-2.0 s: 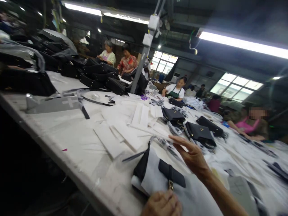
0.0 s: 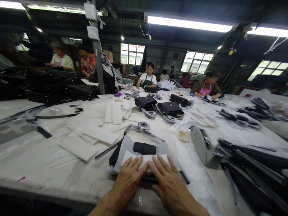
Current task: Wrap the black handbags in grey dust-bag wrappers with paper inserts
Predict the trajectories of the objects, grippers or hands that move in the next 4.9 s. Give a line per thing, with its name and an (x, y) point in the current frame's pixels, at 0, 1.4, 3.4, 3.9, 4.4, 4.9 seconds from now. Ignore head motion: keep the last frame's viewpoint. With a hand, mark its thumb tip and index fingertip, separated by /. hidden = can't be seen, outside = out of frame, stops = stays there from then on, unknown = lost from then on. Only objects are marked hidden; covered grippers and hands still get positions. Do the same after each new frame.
black handbag with grey wrapper: (144, 156) (142, 151) (139, 148) (142, 148) (145, 153) (146, 153)
white foam roll: hidden (115, 162) (152, 161) (153, 160) (119, 164) (119, 164)
white rectangular paper insert: (145, 161) (136, 148) (133, 149) (139, 149) (148, 159) (152, 159)
left hand: (139, 171)/(149, 163) (143, 159)/(149, 153) (131, 157)/(139, 150) (136, 157)/(145, 149) (148, 169)/(153, 161) (150, 167)/(154, 161)
right hand: (158, 181)/(149, 163) (153, 160)/(151, 159) (168, 154)/(166, 143) unknown

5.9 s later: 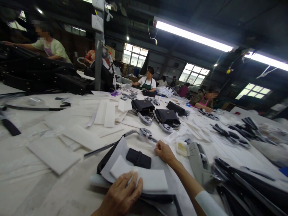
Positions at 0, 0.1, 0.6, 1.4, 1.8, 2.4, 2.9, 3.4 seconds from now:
clear plastic wrapping strip: (156, 148) (157, 147) (157, 160) (156, 177) (157, 177) (157, 182) (156, 185) (156, 182)
left hand: (137, 191)/(143, 180) (137, 192)/(143, 181) (139, 193)/(146, 182) (142, 195)/(147, 193) (141, 195)/(158, 188) (141, 201)/(159, 196) (149, 206)/(157, 199) (152, 194)/(155, 193)
right hand: (157, 150)/(157, 148) (157, 150)/(157, 147) (158, 159)/(156, 159) (161, 187)/(157, 194) (162, 202)/(155, 208) outside (165, 197)/(158, 197) (155, 181)/(156, 186)

